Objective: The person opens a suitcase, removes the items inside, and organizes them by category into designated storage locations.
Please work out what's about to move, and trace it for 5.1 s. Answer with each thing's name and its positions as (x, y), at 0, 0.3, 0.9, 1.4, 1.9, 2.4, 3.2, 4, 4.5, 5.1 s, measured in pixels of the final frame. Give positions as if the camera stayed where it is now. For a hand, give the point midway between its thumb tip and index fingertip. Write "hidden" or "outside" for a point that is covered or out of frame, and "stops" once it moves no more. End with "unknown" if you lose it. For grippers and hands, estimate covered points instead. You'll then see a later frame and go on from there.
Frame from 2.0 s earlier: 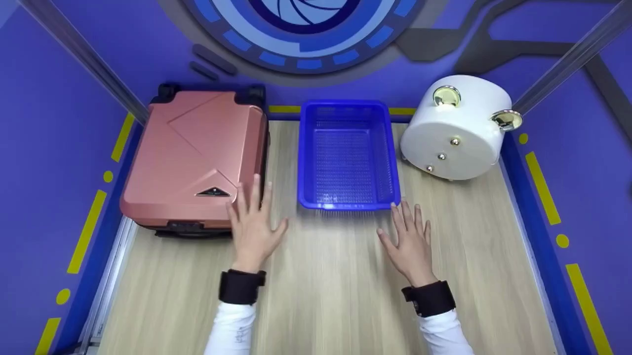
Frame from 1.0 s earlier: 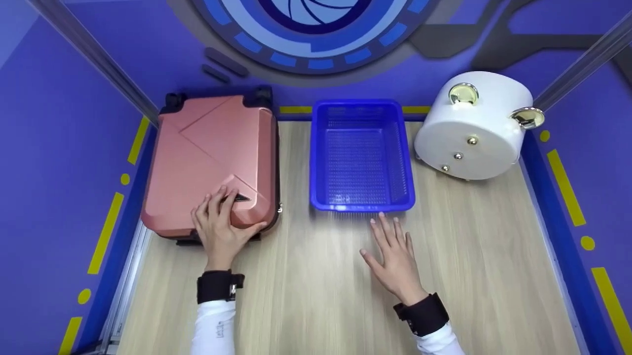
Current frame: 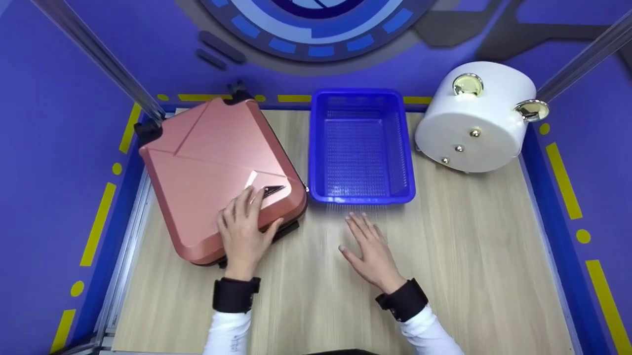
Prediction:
left hand: (276, 207) (271, 207) (271, 207) (272, 206) (272, 207) (272, 207) (284, 196) (261, 222) (254, 225) (264, 216)
right hand: (347, 236) (331, 231) (315, 206) (313, 203) (316, 209) (315, 217) (314, 230) (313, 222) stops

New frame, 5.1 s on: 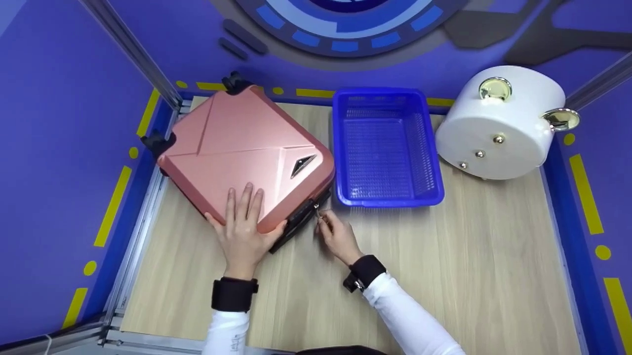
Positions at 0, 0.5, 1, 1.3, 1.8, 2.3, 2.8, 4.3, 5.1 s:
left hand: (278, 210) (293, 192) (296, 193) (293, 207) (284, 213) (293, 208) (306, 199) (287, 195) (288, 196)

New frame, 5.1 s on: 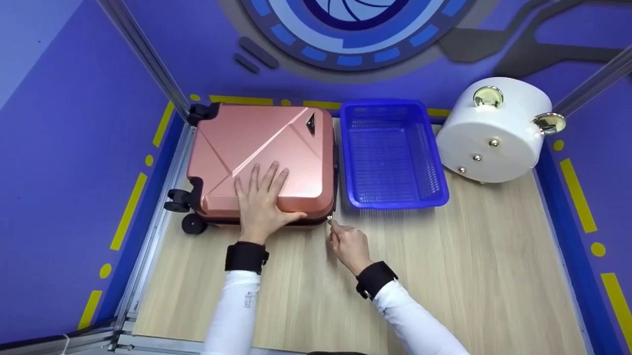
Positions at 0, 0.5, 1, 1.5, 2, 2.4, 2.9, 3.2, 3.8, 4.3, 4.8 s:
left hand: (300, 197) (302, 197) (311, 195) (290, 203) (262, 206) (262, 205) (269, 203) (277, 199) (271, 211) (266, 213) (273, 210)
right hand: (334, 230) (326, 236) (320, 235) (324, 234) (324, 233) (322, 232) (315, 226) (313, 223) (317, 220) (317, 220) (310, 228)

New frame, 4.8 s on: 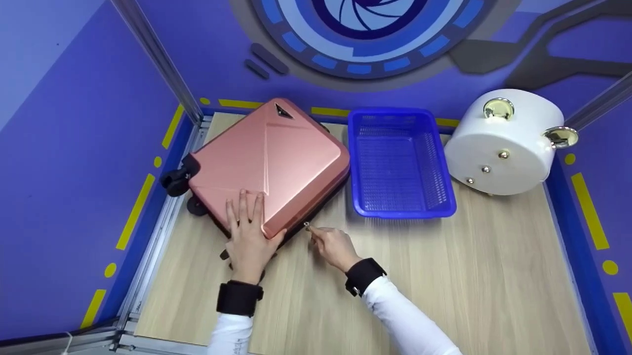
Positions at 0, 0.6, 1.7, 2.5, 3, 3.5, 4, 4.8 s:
left hand: (278, 216) (288, 214) (267, 218) (294, 214) (273, 214) (273, 214) (272, 214) (284, 245)
right hand: (315, 235) (318, 237) (320, 238) (335, 244) (335, 244) (328, 251) (314, 265) (336, 237)

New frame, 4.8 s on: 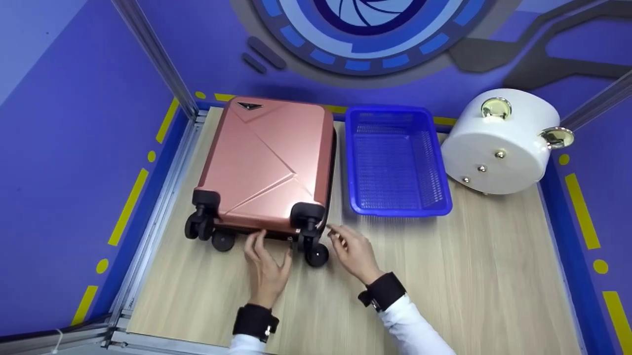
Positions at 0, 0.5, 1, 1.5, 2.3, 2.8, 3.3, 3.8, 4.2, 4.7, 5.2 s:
left hand: (280, 242) (295, 250) (290, 248) (280, 249) (250, 248) (227, 242) (216, 243) (210, 243) (201, 237) (193, 211) (198, 198)
right hand: (332, 235) (309, 222) (308, 226) (309, 226) (309, 227) (309, 227) (309, 227) (305, 244) stops

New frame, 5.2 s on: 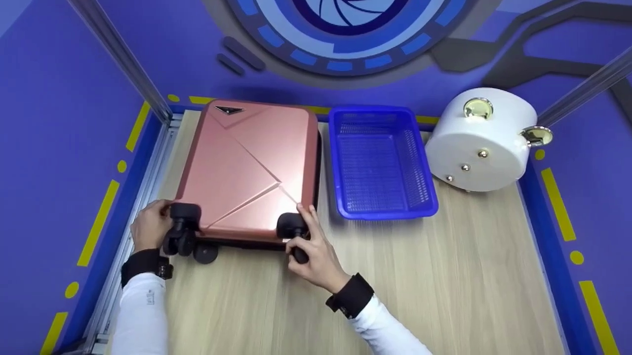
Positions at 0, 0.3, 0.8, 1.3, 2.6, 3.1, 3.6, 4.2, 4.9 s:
pink hard-shell suitcase: (250, 175) (250, 175) (250, 176) (249, 175) (235, 166) (226, 166) (199, 161) (188, 164) (187, 166)
left hand: (177, 210) (176, 204) (227, 217) (268, 239) (216, 219) (173, 215) (111, 207) (79, 210) (138, 229)

